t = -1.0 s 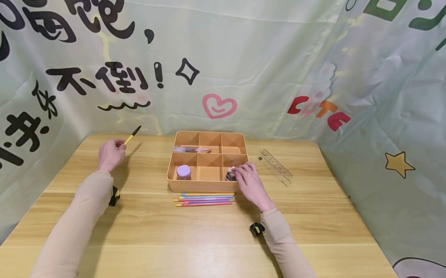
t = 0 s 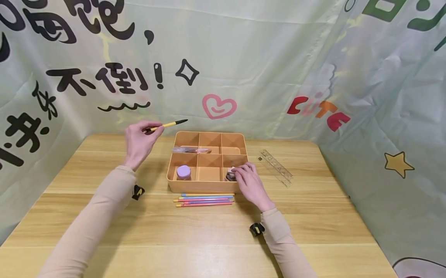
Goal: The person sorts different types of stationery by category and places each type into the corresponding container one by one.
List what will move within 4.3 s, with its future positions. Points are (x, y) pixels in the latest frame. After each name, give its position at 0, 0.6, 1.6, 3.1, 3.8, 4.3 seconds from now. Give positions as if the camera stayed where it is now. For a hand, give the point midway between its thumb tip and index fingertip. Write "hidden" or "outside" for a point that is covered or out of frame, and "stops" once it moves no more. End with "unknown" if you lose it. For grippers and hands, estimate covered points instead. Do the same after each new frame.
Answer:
yellow and black pen: (166, 125) (193, 137) (200, 149) (203, 153) stops
left hand: (165, 125) (193, 137) (207, 150) (181, 161) (180, 161) unknown

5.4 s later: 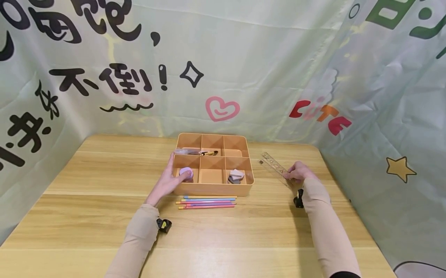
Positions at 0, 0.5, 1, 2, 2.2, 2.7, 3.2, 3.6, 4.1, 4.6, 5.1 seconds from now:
clear stencil ruler: (277, 166) (277, 165) (277, 164) (282, 163) (282, 162) (285, 156) (280, 149) (275, 144) (266, 141) (258, 147) (249, 147)
right hand: (292, 176) (292, 177) (291, 178) (293, 175) (294, 174) (294, 167) (290, 160) (287, 153) (280, 149) (272, 149) (263, 150)

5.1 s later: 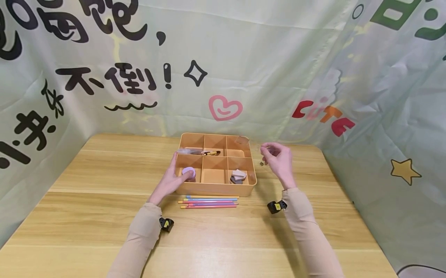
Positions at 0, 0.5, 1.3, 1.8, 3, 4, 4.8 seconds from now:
clear stencil ruler: (252, 144) (245, 147) (243, 152) stops
right hand: (265, 148) (259, 147) (251, 148) (250, 151) (263, 154) (283, 179) (290, 184)

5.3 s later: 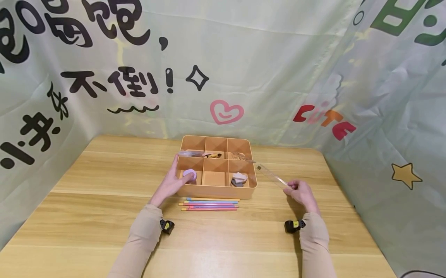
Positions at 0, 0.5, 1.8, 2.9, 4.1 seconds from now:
clear ruler with dark logo: (275, 176) (275, 179) (281, 172) (287, 156) (269, 152)
right hand: (291, 190) (290, 191) (297, 184) (303, 166) (285, 160)

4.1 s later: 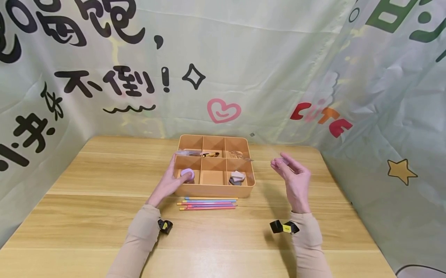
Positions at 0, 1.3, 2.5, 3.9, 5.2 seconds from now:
clear ruler with dark logo: (267, 151) (242, 156) stops
right hand: (283, 158) (258, 156) (253, 168) stops

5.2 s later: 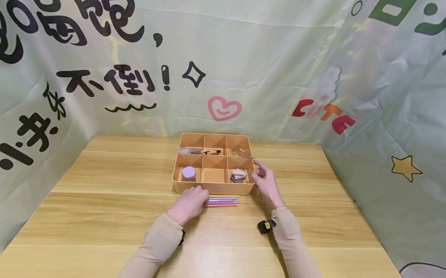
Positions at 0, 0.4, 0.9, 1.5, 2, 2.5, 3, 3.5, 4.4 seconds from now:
red-pink pencil: (210, 206) (209, 206) (208, 207) (208, 207) (209, 207) (211, 204) (208, 197) (205, 189) (198, 167)
left hand: (205, 207) (205, 205) (205, 206) (206, 206) (206, 208) (207, 207) (207, 199) (204, 191) (200, 172)

